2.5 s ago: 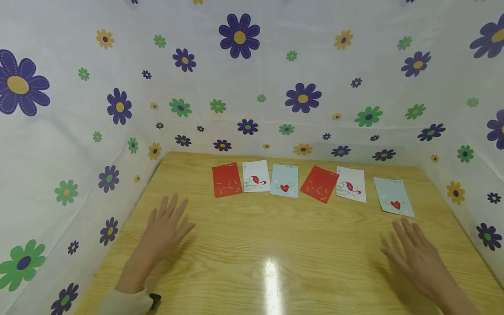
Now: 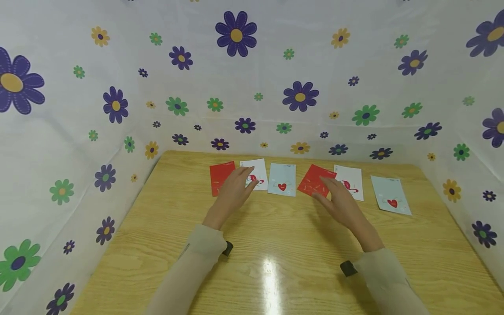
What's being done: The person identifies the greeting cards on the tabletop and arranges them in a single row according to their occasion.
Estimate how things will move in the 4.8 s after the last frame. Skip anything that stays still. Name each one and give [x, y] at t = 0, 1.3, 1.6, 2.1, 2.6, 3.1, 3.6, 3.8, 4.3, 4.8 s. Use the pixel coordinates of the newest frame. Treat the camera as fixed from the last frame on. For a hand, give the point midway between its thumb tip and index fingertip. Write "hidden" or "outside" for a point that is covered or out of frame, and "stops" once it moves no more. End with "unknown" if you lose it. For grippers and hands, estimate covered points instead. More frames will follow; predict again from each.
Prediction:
left hand: [257, 175] [271, 165] [273, 166] [275, 167] [276, 169] [276, 165] [277, 159] [277, 156] [277, 152] [275, 157]
right hand: [316, 185] [298, 170] [294, 169] [291, 171] [291, 169] [291, 170] [295, 164] [296, 161] [298, 160] [297, 164]

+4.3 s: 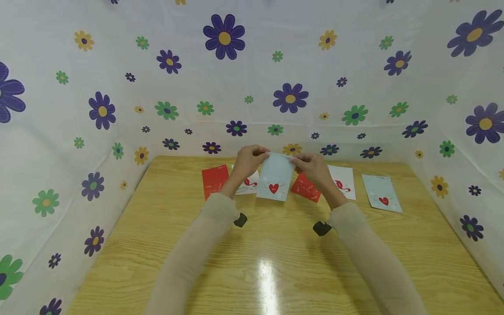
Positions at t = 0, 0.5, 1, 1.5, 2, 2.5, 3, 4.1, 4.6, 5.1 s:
light blue card with red heart: [275, 177] [273, 185] [268, 196] [257, 212] [246, 228] [236, 240] [218, 245] [188, 250] [183, 251] [180, 251]
left hand: [269, 154] [267, 159] [260, 169] [249, 184] [239, 197] [230, 208] [215, 211] [188, 218] [183, 220] [181, 221]
right hand: [290, 161] [289, 166] [284, 175] [273, 190] [263, 203] [253, 215] [239, 220] [211, 227] [206, 228] [203, 228]

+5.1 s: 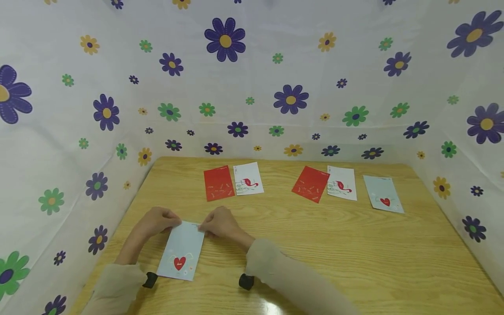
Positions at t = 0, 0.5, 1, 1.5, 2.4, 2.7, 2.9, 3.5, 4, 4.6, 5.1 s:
left hand: [182, 221] [181, 222] [180, 222] [179, 223] [178, 223] [178, 222] [177, 220] [183, 191] [194, 175] [198, 171] [203, 171]
right hand: [204, 228] [202, 228] [201, 228] [201, 227] [202, 226] [201, 225] [201, 223] [216, 195] [232, 173] [232, 169] [229, 168]

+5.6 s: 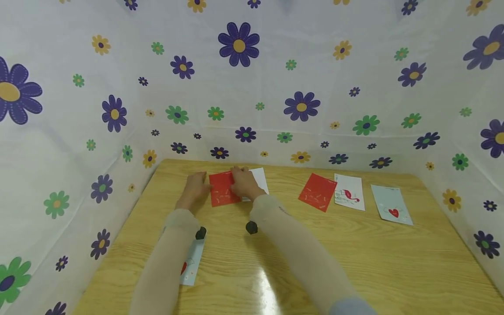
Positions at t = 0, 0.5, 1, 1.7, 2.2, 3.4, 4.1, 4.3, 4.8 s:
red card with gold pattern: [224, 189] [223, 188] [224, 189] [223, 189] [222, 190] [228, 193] [237, 211] [238, 217] [238, 237]
left hand: [211, 177] [214, 179] [214, 177] [212, 176] [212, 173] [219, 169] [229, 183] [231, 189] [231, 206]
right hand: [234, 176] [232, 179] [231, 179] [232, 177] [233, 171] [245, 174] [255, 189] [256, 195] [255, 213]

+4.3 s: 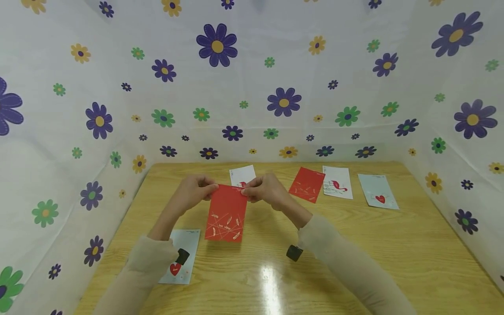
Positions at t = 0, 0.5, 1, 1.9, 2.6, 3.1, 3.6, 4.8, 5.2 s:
red card with gold pattern: [227, 214] [228, 233] [226, 244] [221, 250] [221, 250] [222, 248] [225, 245] [247, 237] [265, 235]
left hand: [219, 187] [221, 204] [219, 213] [216, 219] [215, 221] [217, 219] [219, 216] [234, 210] [250, 210]
right hand: [244, 191] [245, 209] [243, 219] [240, 226] [238, 227] [240, 224] [242, 222] [262, 207] [308, 194]

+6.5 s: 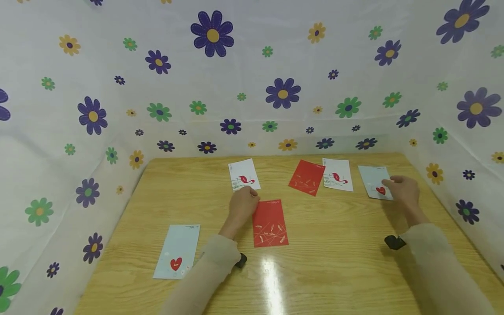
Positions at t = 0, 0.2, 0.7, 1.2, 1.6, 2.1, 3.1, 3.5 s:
light blue card with red heart: [376, 181] [376, 181] [376, 181] [376, 182] [377, 186] [370, 191] [360, 221] [354, 227]
left hand: [259, 195] [272, 190] [310, 187] [327, 195] [331, 197] [336, 191] [349, 192] [344, 196]
right hand: [385, 179] [386, 174] [380, 170] [375, 173] [377, 176] [382, 176] [368, 196] [363, 202]

